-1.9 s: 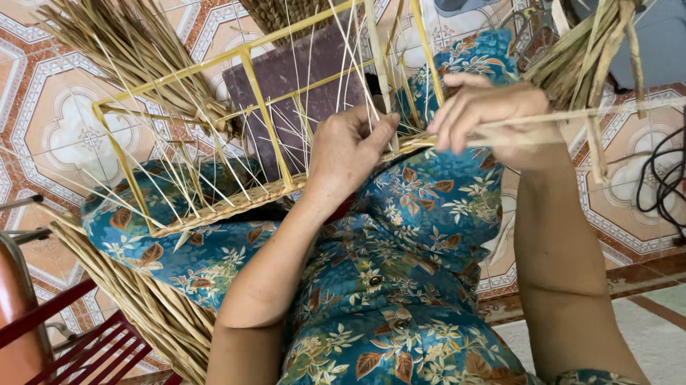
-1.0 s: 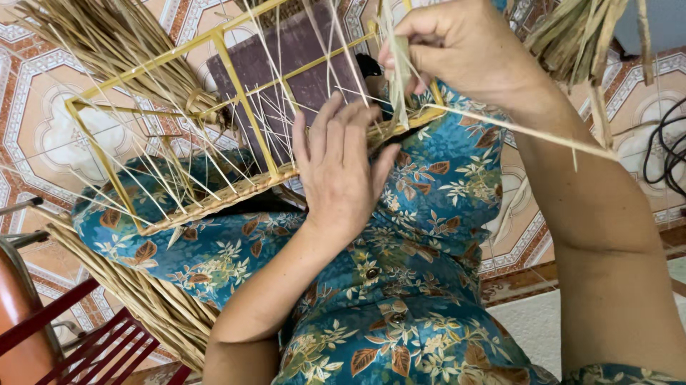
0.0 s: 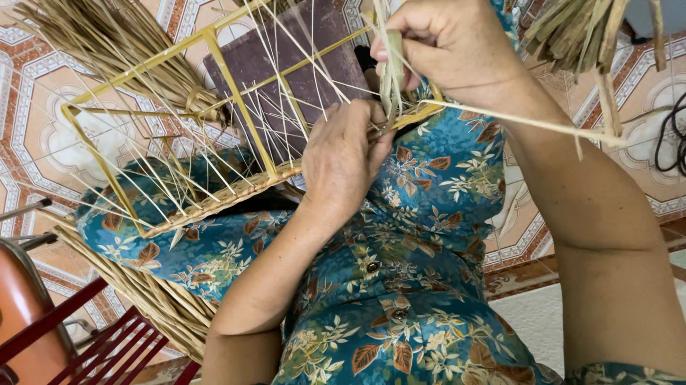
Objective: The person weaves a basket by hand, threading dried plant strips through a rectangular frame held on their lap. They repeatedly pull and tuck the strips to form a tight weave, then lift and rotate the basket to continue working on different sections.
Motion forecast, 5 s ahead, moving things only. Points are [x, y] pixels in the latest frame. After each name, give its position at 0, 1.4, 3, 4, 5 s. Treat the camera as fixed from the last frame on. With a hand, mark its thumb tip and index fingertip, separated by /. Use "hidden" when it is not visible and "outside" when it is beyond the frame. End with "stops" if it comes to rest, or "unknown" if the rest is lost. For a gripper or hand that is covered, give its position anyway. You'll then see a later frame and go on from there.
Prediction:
flat dried weaving strip: [393, 59] [432, 206] [360, 39] [354, 42] [382, 63]
left hand: [389, 133]/[374, 116] [379, 118]/[369, 119] [377, 89]/[370, 98] [366, 88]/[368, 100] [390, 144]/[377, 125]
right hand: [385, 43]/[377, 50] [431, 150]/[410, 154] [441, 46]/[415, 34] outside/[403, 9] [378, 59]/[377, 50]

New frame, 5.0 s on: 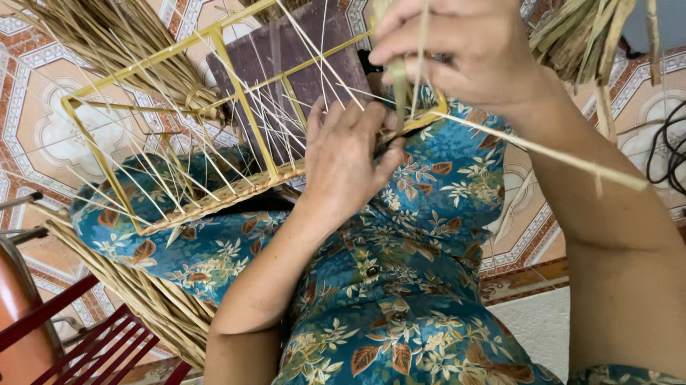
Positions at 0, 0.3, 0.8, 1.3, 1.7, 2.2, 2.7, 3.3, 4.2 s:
flat dried weaving strip: [397, 64] [400, 67] [398, 71] [397, 70] [386, 89] [391, 104] [429, 206] [360, 104] [325, 97]
left hand: [399, 145]/[386, 126] [399, 139]/[389, 127] [396, 135]/[384, 120] [392, 144]/[387, 124] [405, 130]/[385, 128] [397, 115]/[381, 118] [398, 118]/[380, 125] [409, 130]/[397, 123] [400, 130]/[389, 124]
right hand: [392, 60]/[392, 51] [400, 53]/[388, 57] [385, 58]/[382, 66] [390, 54]/[383, 65] [405, 62]/[394, 61] [423, 149]/[419, 146] [417, 160]/[406, 156] [458, 121]/[455, 94] [448, 93]/[435, 63]

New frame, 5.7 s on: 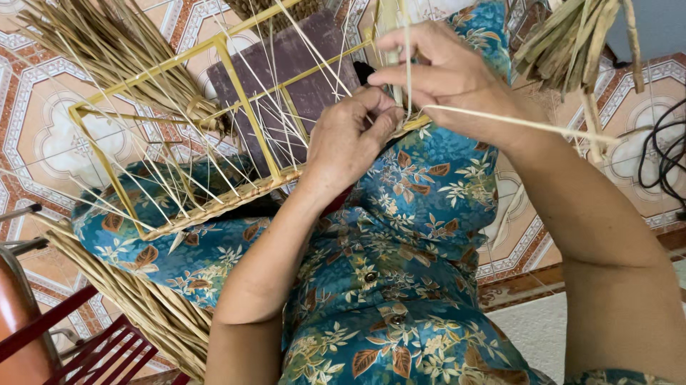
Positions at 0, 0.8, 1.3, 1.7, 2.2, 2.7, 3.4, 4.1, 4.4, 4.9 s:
flat dried weaving strip: [390, 48] [409, 74] [401, 75] [400, 80] [406, 99] [440, 188] [470, 193] [398, 33] [393, 33] [411, 74]
left hand: [400, 114]/[394, 118] [401, 139]/[389, 127] [402, 137]/[388, 121] [395, 142]/[386, 126] [393, 126]/[387, 125] [395, 123]/[390, 124] [396, 120]/[397, 119] [393, 114]/[382, 118] [394, 109]/[384, 115] [402, 135]/[388, 126]
right hand: [411, 78]/[387, 81] [405, 59]/[395, 57] [401, 65]/[389, 65] [403, 86]/[394, 88] [420, 135]/[417, 128] [463, 147]/[444, 152] [418, 171]/[415, 164] [443, 108]/[422, 114] [415, 75]/[395, 68] [409, 57]/[398, 57]

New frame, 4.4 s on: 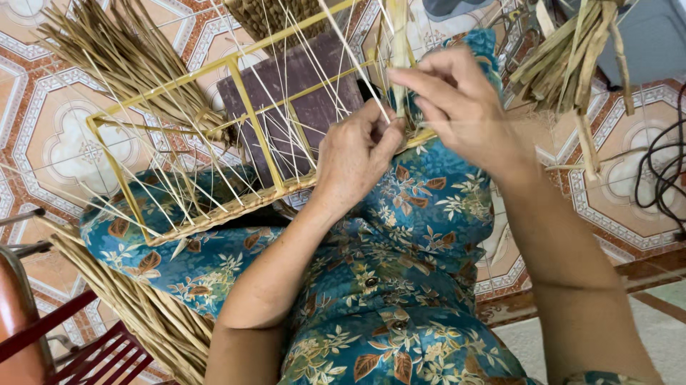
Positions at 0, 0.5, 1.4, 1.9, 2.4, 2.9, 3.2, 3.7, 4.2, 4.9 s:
flat dried weaving strip: [400, 53] [416, 91] [413, 101] [414, 101] [428, 152] [414, 146] [487, 146] [421, 131] [420, 74] [426, 98]
left hand: [400, 123]/[389, 128] [407, 148]/[393, 139] [402, 148]/[394, 126] [412, 141]/[401, 133] [405, 138]/[397, 141] [404, 138]/[392, 140] [411, 153]/[407, 138] [407, 142]/[405, 137] [409, 127]/[403, 137] [416, 143]/[403, 118]
right hand: [420, 92]/[402, 85] [414, 75]/[405, 75] [412, 83]/[400, 84] [436, 97]/[425, 88] [449, 163]/[453, 162] [432, 156]/[431, 163] [483, 146]/[480, 146] [430, 130]/[427, 120] [434, 120]/[420, 116] [432, 76]/[421, 68]

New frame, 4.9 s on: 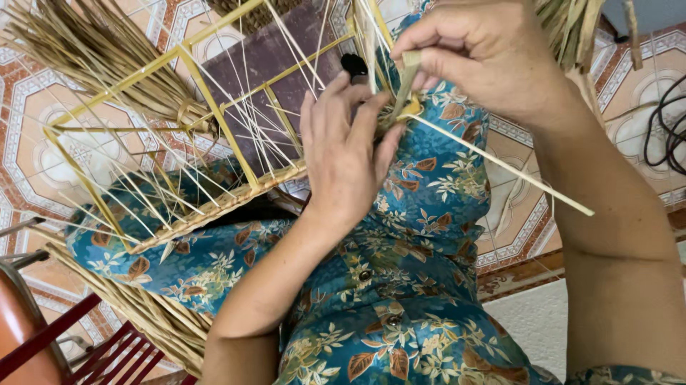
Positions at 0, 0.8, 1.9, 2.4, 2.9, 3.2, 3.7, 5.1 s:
flat dried weaving strip: [408, 75] [409, 76] [417, 117] [438, 139] [404, 53] [412, 82] [414, 87] [416, 91]
left hand: [402, 127]/[385, 101] [408, 123]/[392, 98] [396, 108]/[389, 107] [407, 115]/[409, 111] [413, 102]/[402, 109] [408, 129]/[391, 117] [409, 123]/[388, 97] [408, 117]/[394, 108]
right hand: [414, 49]/[400, 41] [412, 66]/[397, 64] [440, 136]/[442, 134] [498, 137]/[505, 137] [430, 20]/[401, 18] [417, 50]/[410, 46] [410, 77]/[398, 71] [425, 90]/[377, 67]

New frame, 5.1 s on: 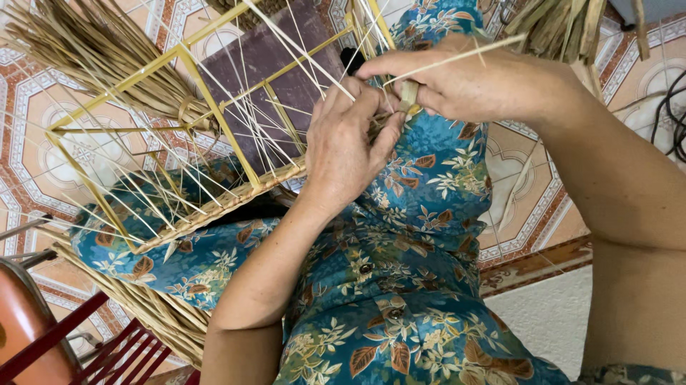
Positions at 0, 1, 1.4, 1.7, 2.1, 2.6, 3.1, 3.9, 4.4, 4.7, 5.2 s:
flat dried weaving strip: [408, 93] [453, 126] [436, 86] [412, 60] [411, 83] [413, 91] [410, 99] [401, 94] [400, 95] [435, 120] [431, 106]
left hand: [400, 120]/[385, 111] [403, 110]/[386, 113] [396, 124]/[396, 110] [403, 124]/[389, 111] [402, 116]/[387, 105] [402, 116]/[387, 102] [405, 119]/[385, 102] [410, 112]/[385, 114] [407, 105]/[388, 116] [407, 108]/[383, 123] [402, 110]/[383, 117]
right hand: [417, 92]/[368, 70] [461, 130]/[467, 112] [446, 66]/[441, 66] [419, 43]/[408, 24] [413, 59]/[399, 59] [409, 84]/[404, 77] [411, 96]/[399, 85] [434, 82]/[428, 66] [408, 116]/[419, 115] [444, 118]/[456, 116] [453, 99]/[440, 103]

